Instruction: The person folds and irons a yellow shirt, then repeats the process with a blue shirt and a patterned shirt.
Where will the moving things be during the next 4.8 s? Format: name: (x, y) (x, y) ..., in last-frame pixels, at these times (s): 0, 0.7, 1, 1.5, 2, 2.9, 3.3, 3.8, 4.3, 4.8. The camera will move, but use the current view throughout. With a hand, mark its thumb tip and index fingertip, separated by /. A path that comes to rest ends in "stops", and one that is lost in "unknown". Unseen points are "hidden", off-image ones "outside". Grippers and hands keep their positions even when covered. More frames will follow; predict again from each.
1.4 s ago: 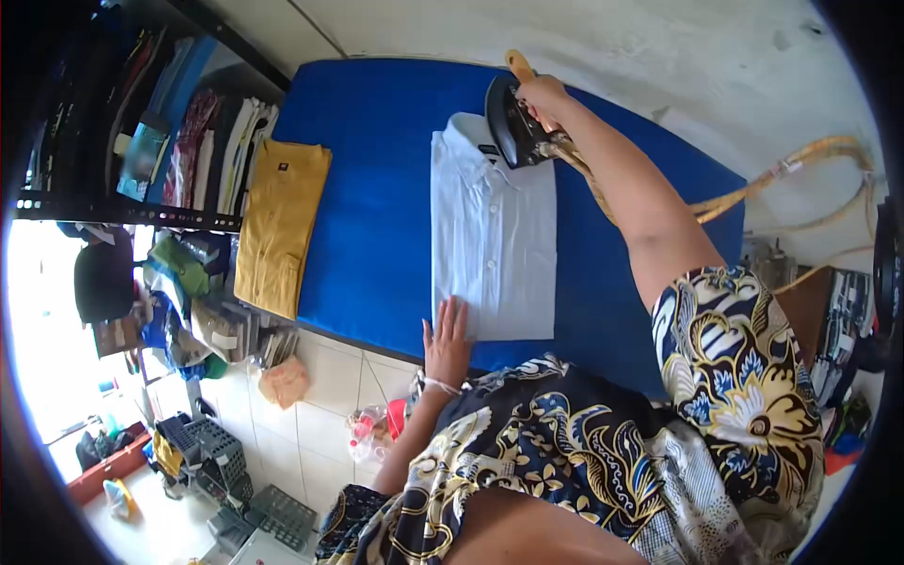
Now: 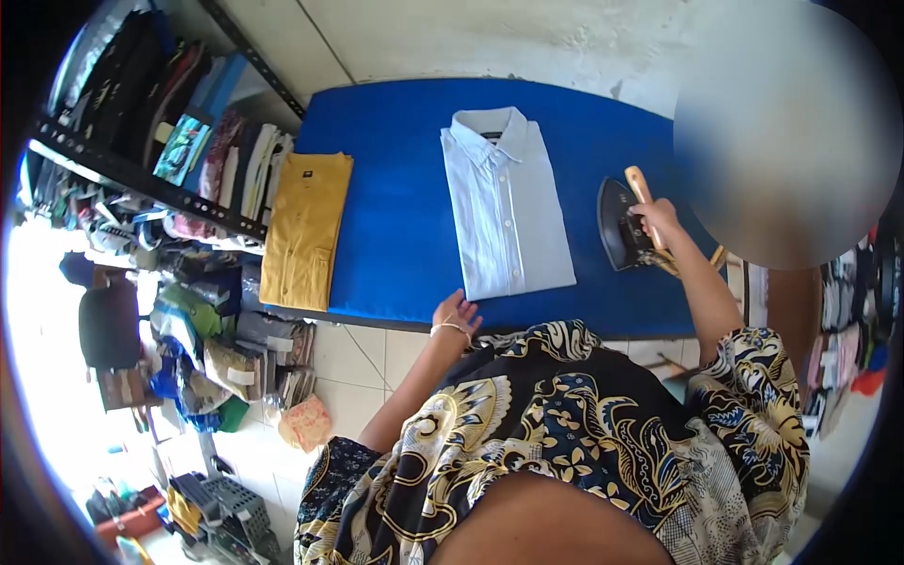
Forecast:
black steam iron with wooden handle: (626, 222) (647, 169) stops
folded light blue shirt: (506, 208) (506, 208) (506, 208) (506, 208) (506, 208) (451, 196) (420, 209) (325, 129) (321, 146) (321, 146)
folded yellow shirt: (307, 230) (307, 230) (307, 230) (306, 234) (432, 189) (500, 208) (470, 226) (293, 233) (313, 222) (313, 222)
left hand: (457, 288)/(459, 292) (410, 296)/(396, 296) (299, 308)/(294, 321) (275, 292)/(276, 293) (420, 276)/(399, 256) (502, 277)/(502, 292) (429, 272)/(431, 267) (260, 310)/(257, 301) unknown
right hand: (632, 208)/(641, 217) (568, 125)/(580, 102) (363, 231)/(368, 225) (332, 187)/(323, 203) (448, 95)/(442, 84) (571, 178)/(574, 192) (552, 168)/(518, 175) (344, 143)/(343, 145) (547, 271)/(562, 258) (709, 429)/(720, 433)

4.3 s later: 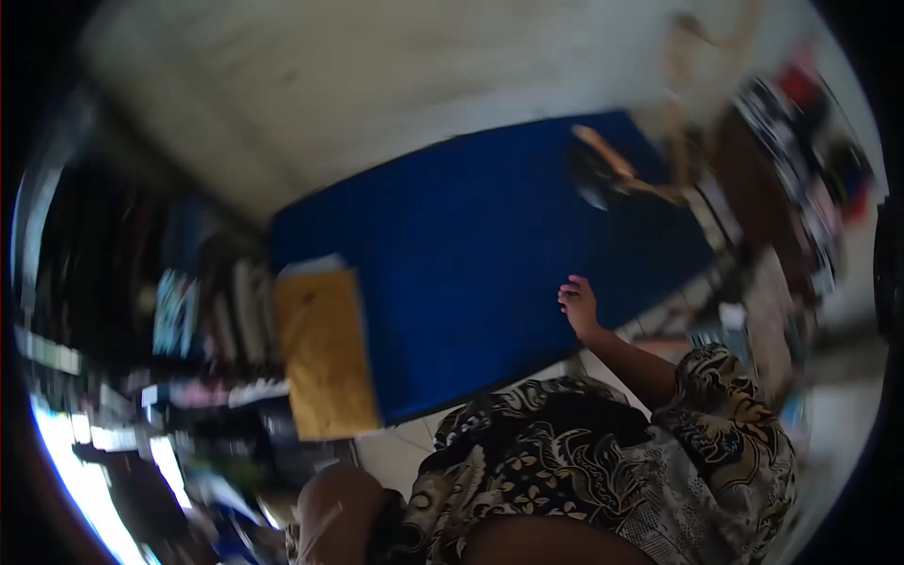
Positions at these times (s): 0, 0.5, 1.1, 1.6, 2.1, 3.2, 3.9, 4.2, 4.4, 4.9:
black steam iron with wooden handle: (599, 168) (599, 168) (599, 168) (599, 168) (599, 168) (599, 168) (599, 168) (599, 168) (593, 170) (565, 278)
beige patterned shirt: hidden (780, 319) (798, 300) (792, 234) (503, 131) (446, 256) (454, 265) stops
right hand: (561, 295)/(568, 278) (745, 343)/(755, 340) (774, 312)/(772, 316) (820, 326)/(838, 257) (722, 93)/(714, 91) (588, 247)/(587, 244) (614, 258)/(606, 247) (580, 258)/(570, 246) (607, 161)/(610, 140) (580, 274)/(587, 265)

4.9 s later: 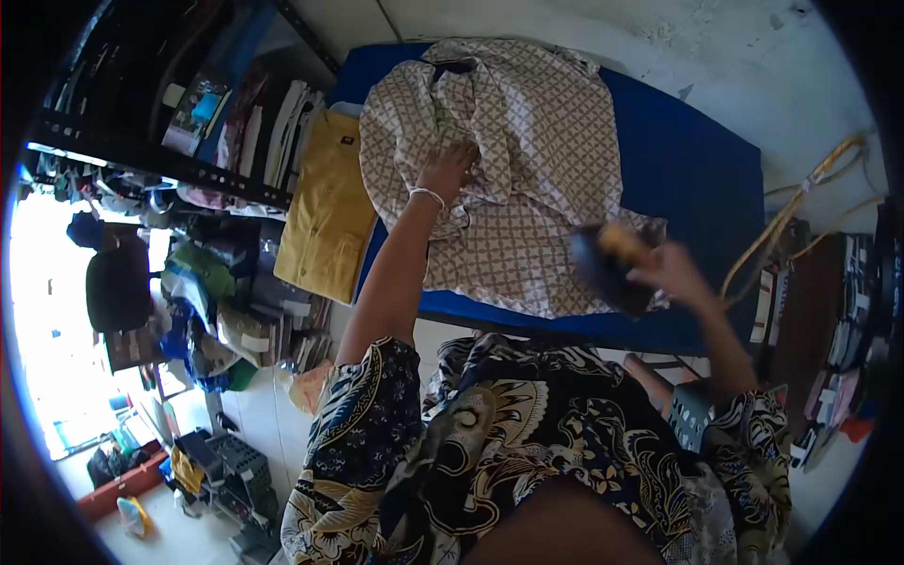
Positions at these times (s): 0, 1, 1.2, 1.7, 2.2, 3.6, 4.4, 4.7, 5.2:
black steam iron with wooden handle: (614, 264) (730, 227) (750, 212) stops
beige patterned shirt: (506, 172) (535, 183) (557, 195) (634, 148) (780, 316) (595, 186) (602, 197) (608, 209) (596, 270)
left hand: (462, 178)/(475, 149) (558, 292)/(561, 285) (642, 315)/(649, 299) (429, 189)/(433, 161) unknown
right hand: (634, 274)/(644, 269) (742, 226)/(754, 212) (666, 316)/(667, 264) (808, 206)/(801, 189) unknown

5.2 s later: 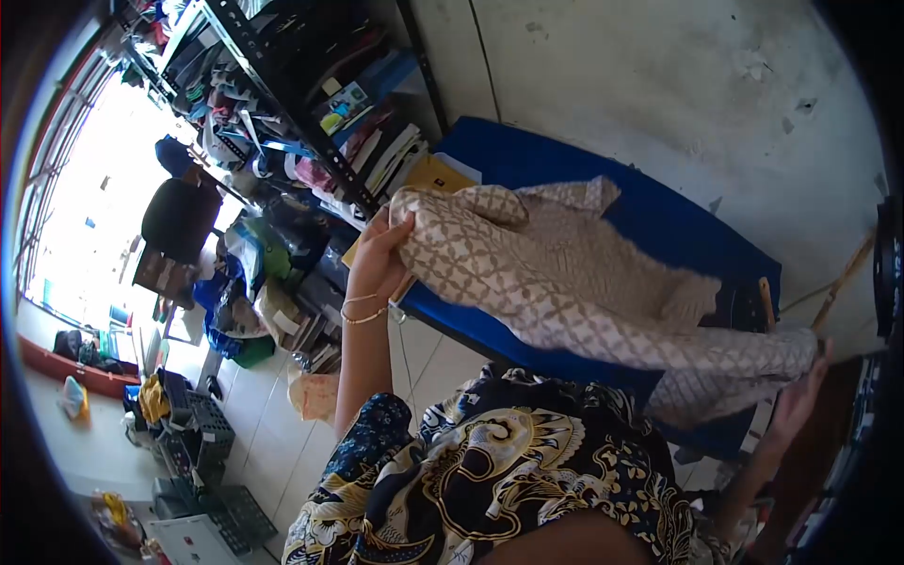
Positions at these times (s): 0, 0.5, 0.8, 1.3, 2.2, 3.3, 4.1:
beige patterned shirt: (586, 290) (619, 245) (690, 107) (652, 251) (615, 284) (614, 294) (658, 286)
left hand: (408, 214)/(416, 197) (464, 70)/(471, 66) outside (480, 211)/(473, 190) (501, 193)/(492, 181) (457, 261)/(450, 270) (732, 345)/(732, 329)
right hand: (812, 358)/(803, 337) (838, 290)/(839, 279) unknown

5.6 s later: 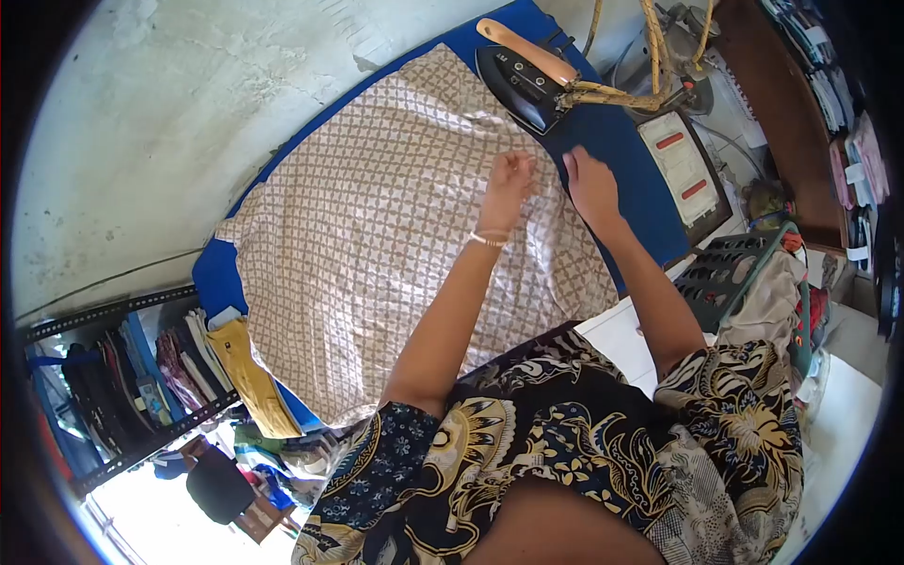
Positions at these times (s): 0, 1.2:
beige patterned shirt: (403, 240) (374, 243)
left hand: (518, 157)/(524, 158) (382, 329)/(359, 302)
right hand: (569, 159)/(577, 163) (453, 87)/(457, 84)

